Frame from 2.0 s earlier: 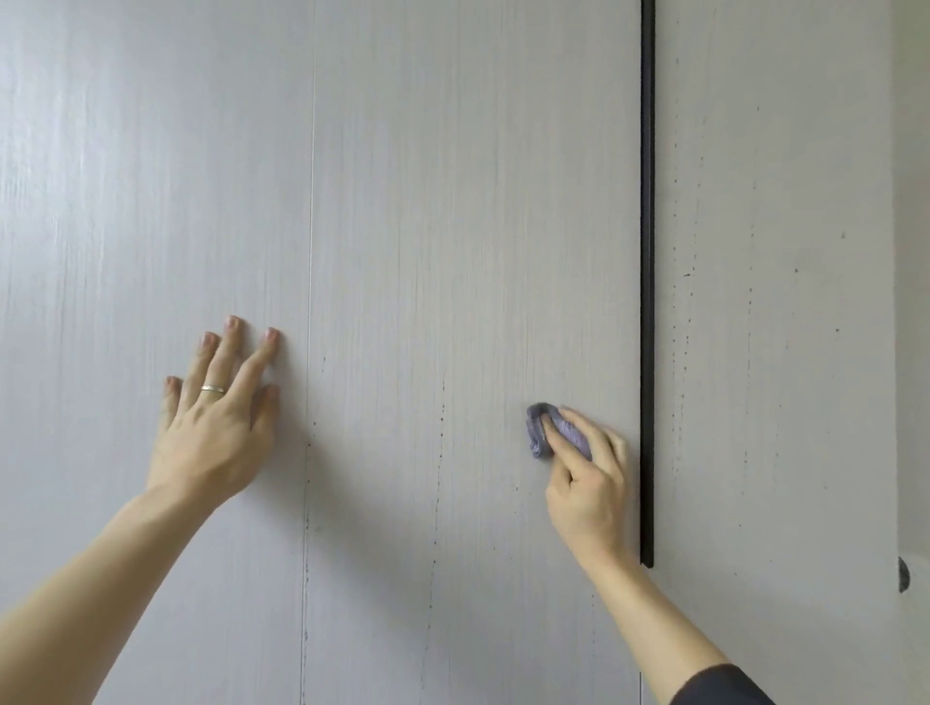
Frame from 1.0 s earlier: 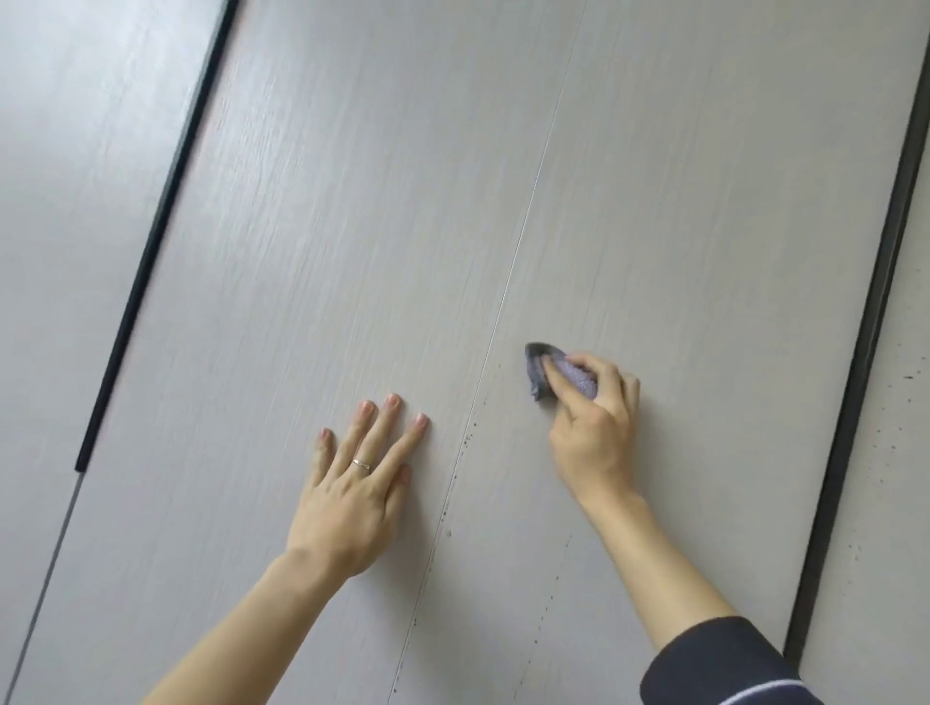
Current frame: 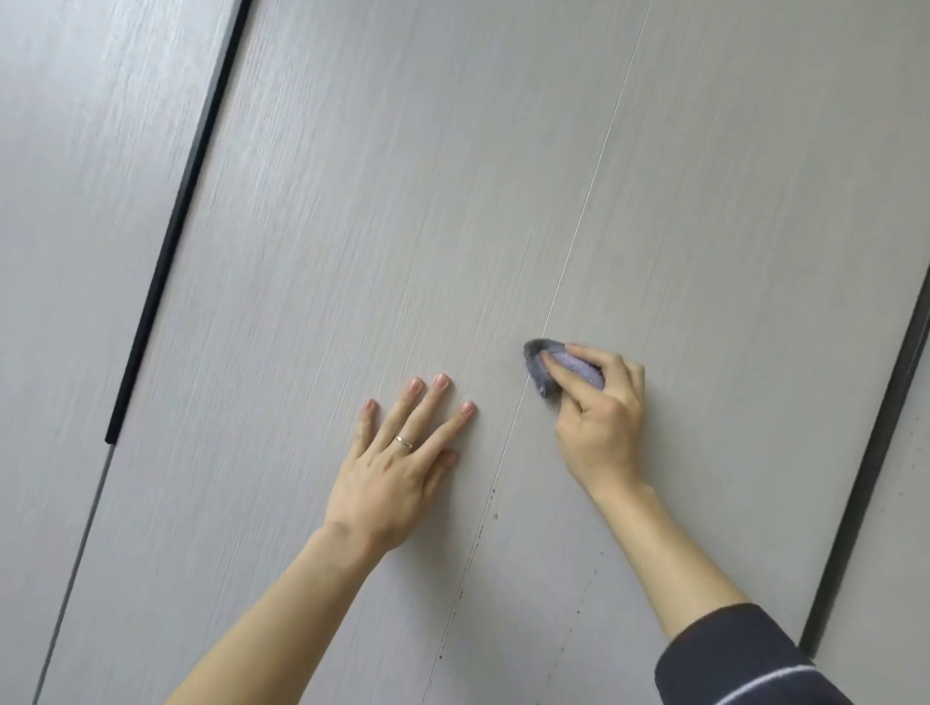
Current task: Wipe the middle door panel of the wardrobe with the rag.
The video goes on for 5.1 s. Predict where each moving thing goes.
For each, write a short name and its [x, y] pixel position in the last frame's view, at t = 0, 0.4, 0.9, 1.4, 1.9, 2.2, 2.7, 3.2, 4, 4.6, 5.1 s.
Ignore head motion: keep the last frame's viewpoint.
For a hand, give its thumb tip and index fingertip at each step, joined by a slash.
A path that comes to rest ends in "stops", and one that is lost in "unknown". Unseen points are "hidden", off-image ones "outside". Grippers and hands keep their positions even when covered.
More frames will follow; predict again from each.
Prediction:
purple-gray rag: [559, 368] [489, 489] [581, 540] [641, 552] [673, 599] [768, 563] [799, 547] [697, 562] [519, 676] [499, 579] [446, 659]
left hand: [445, 453]/[459, 403] [443, 456]/[455, 406] [433, 498]/[454, 446] [445, 504]/[461, 449] [459, 515]/[457, 453] [460, 513]/[456, 450] [463, 516]/[462, 456] [409, 613]/[415, 548] [400, 618]/[405, 553] [396, 616]/[401, 552] [393, 620]/[398, 554]
right hand: [573, 373]/[549, 351] [518, 477]/[477, 471] [622, 535]/[571, 520] [666, 558]/[637, 533] [694, 611]/[661, 580] [790, 588]/[764, 554] [830, 576]/[808, 541] [717, 590]/[708, 556] [551, 684]/[509, 659] [523, 592]/[491, 569] [477, 668]/[441, 643]

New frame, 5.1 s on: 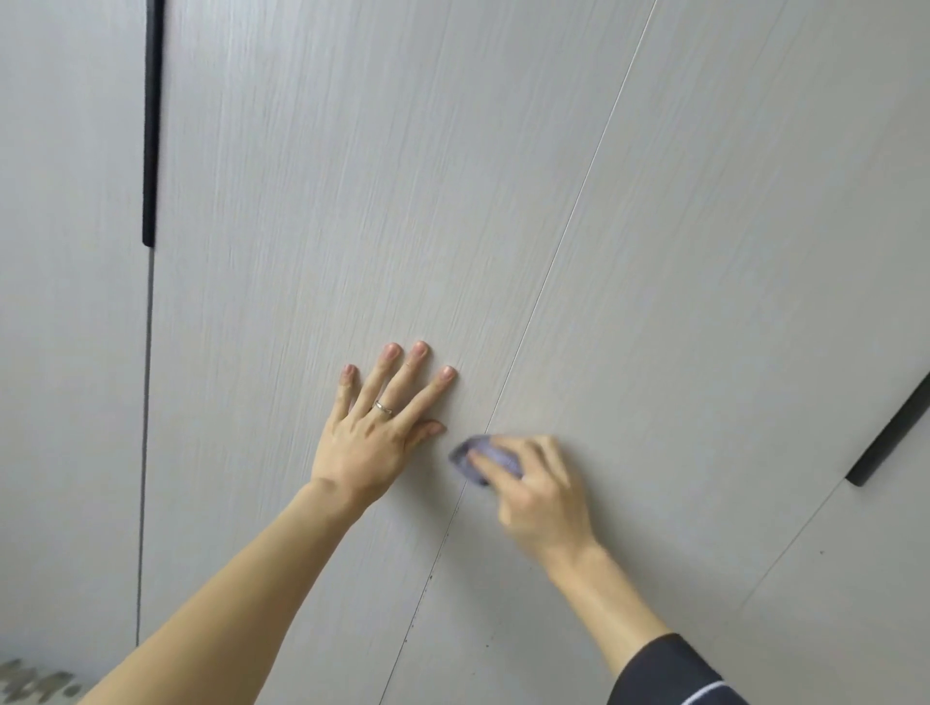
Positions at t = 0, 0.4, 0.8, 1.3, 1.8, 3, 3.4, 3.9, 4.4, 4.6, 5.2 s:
purple-gray rag: [484, 459] [493, 532] [598, 489] [722, 515] [747, 534] [493, 533] [500, 445] [431, 589] [413, 631] [439, 533] [435, 633]
left hand: [434, 423]/[439, 367] [429, 428]/[435, 371] [436, 460]/[458, 417] [529, 501]/[537, 443] [536, 502]/[533, 439] [413, 537]/[426, 500] [394, 557]/[413, 518] [351, 634]/[359, 575] [349, 643]/[360, 577] [332, 654]/[355, 583] [327, 662]/[354, 587]
right hand: [513, 469]/[479, 446] [524, 534]/[491, 520] [615, 503]/[589, 483] [748, 540]/[729, 513] [765, 556]/[755, 529] [513, 539]/[497, 524] [524, 460]/[508, 442] [454, 597]/[430, 580] [442, 638]/[417, 630] [466, 541]/[441, 526] [473, 652]/[438, 631]

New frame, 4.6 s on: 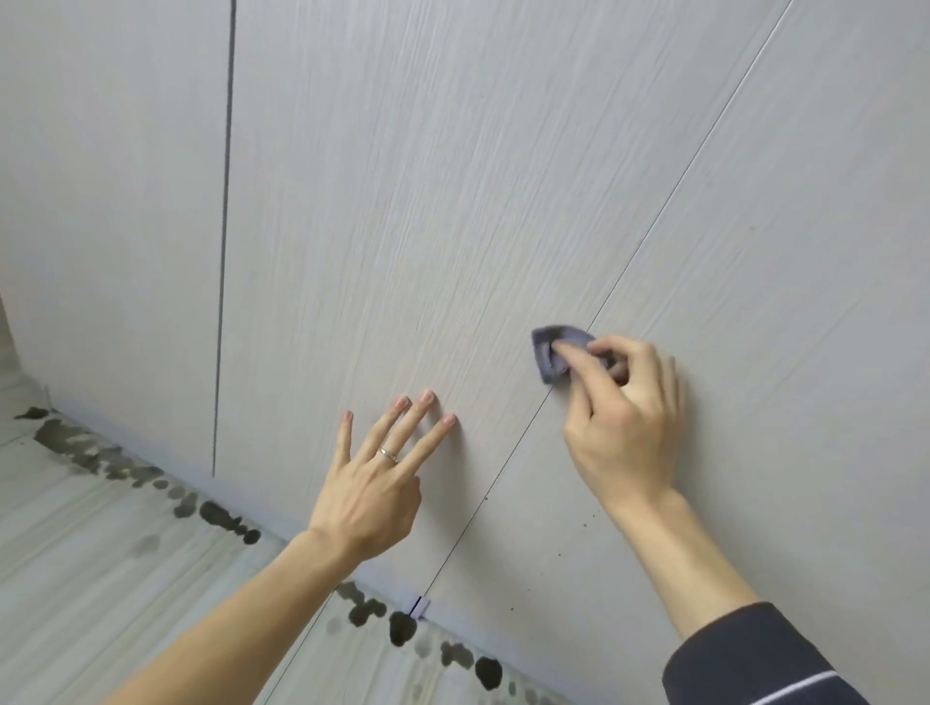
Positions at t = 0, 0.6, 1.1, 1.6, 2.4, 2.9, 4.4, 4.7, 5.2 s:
purple-gray rag: [562, 353] [527, 491] [583, 497] [841, 552] outside [574, 677] [456, 521] [435, 574] [494, 649]
left hand: [405, 488]/[441, 413] [400, 491]/[439, 415] [491, 488]/[535, 433] [557, 514]/[568, 450] [545, 486]/[534, 431] [555, 500]/[568, 451] [376, 495]/[437, 440] [398, 502]/[436, 442] [433, 511]/[439, 441]
right hand: [597, 370]/[568, 344] [570, 522]/[533, 488] [606, 512]/[578, 491] [884, 587]/[863, 555] outside [561, 704]/[577, 675] [480, 532]/[459, 513] [435, 595]/[430, 569] [489, 652]/[504, 648]

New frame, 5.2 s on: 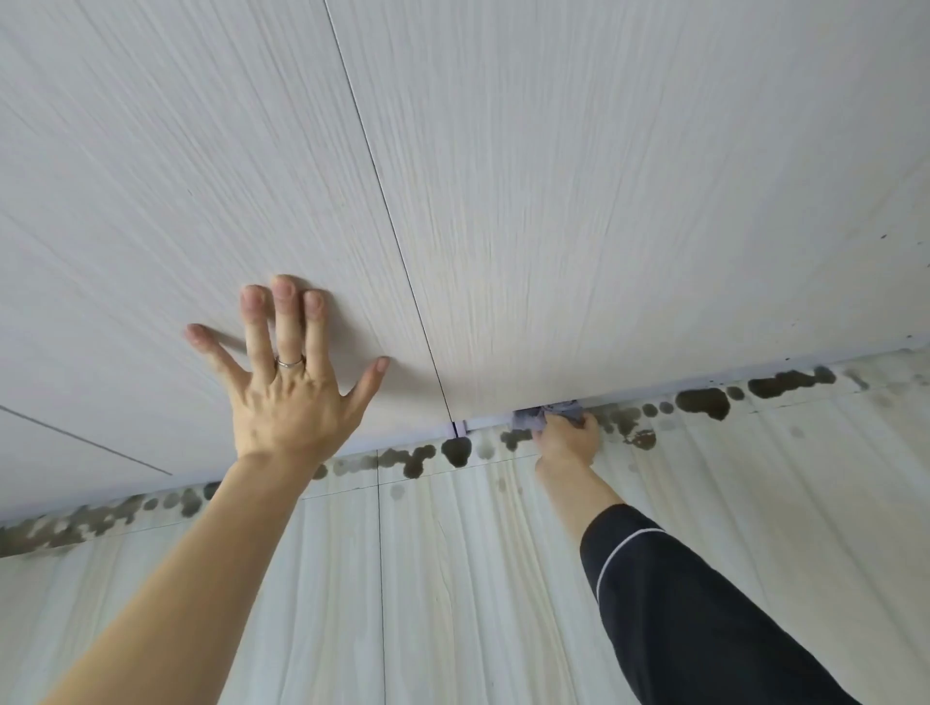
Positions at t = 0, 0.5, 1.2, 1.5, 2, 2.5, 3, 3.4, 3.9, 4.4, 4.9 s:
purple-gray rag: [546, 416] [512, 425] [711, 391] [672, 399] [722, 386] [706, 390] [665, 394] [712, 390] [588, 444] [817, 388] hidden
left hand: [382, 358]/[301, 284] [367, 370]/[321, 291] [592, 368]/[637, 314] [592, 370]/[630, 315] [591, 376]/[632, 321] [590, 360]/[628, 323] [587, 358]/[630, 322] [584, 359]/[628, 323] [578, 377]/[635, 323] [749, 301]/[782, 351] unknown
right hand: [543, 421]/[556, 409] [506, 427]/[518, 415] [720, 390]/[712, 389] [676, 395]/[681, 395] [722, 379]/[727, 374] [710, 389]/[722, 381] [671, 392]/[685, 387] [719, 386]/[725, 381] [587, 435]/[584, 430] [803, 351]/[747, 344] unknown

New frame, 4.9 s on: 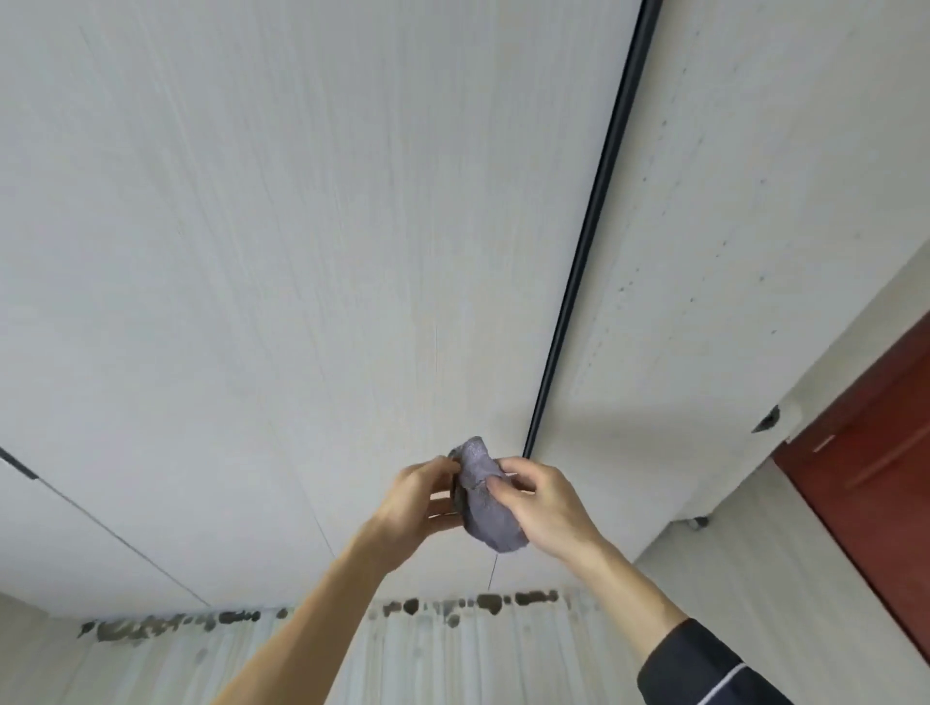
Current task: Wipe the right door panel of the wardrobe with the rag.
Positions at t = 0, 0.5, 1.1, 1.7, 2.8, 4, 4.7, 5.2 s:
purple-gray rag: [487, 496] [844, 26] hidden hidden hidden hidden hidden hidden
left hand: [457, 473]/[472, 487] outside unknown
right hand: [489, 480]/[483, 485] outside unknown

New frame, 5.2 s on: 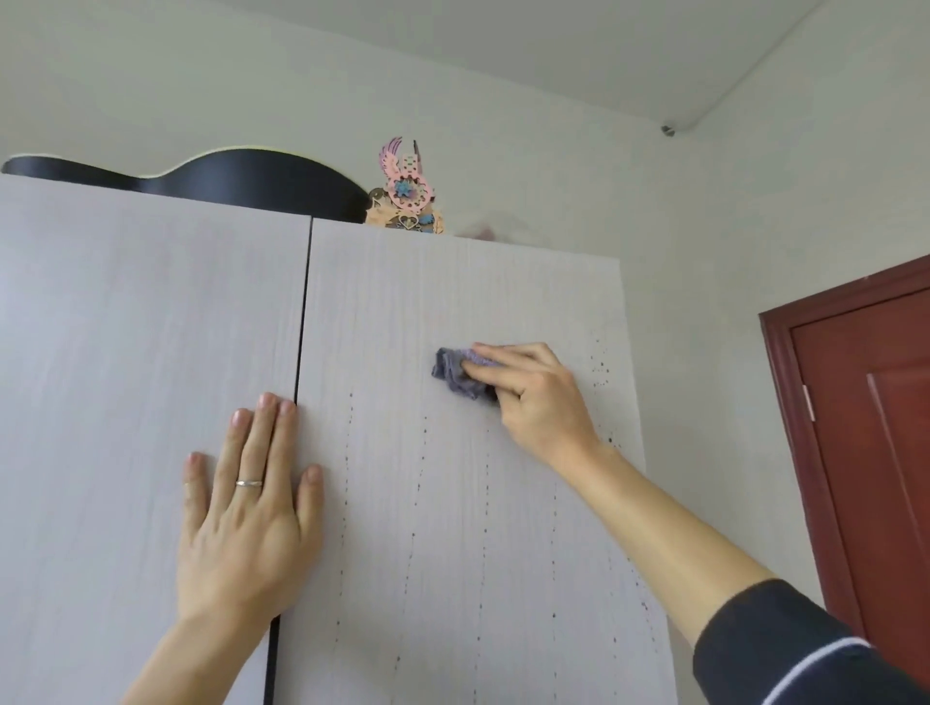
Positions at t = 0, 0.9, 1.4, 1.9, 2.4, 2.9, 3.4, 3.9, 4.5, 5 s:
purple-gray rag: [464, 372] [566, 391] [506, 428] [430, 420] [387, 432] [346, 552] [353, 537] [496, 444] [544, 443] [568, 455]
left hand: [304, 468]/[275, 404] [297, 480]/[281, 420] [277, 494]/[273, 429] [272, 500]/[268, 434] [269, 510]/[261, 441] [274, 531]/[252, 470] [273, 556]/[253, 492] [274, 563]/[252, 495] [275, 568]/[253, 498] [279, 581]/[260, 514]
right hand: [502, 381]/[471, 362] [601, 405]/[572, 379] [536, 438]/[505, 415] [463, 428]/[429, 406] [427, 436]/[387, 411] [379, 546]/[327, 535] [396, 545]/[353, 518] [533, 468]/[501, 432] [586, 463]/[549, 432] [616, 468]/[575, 443]

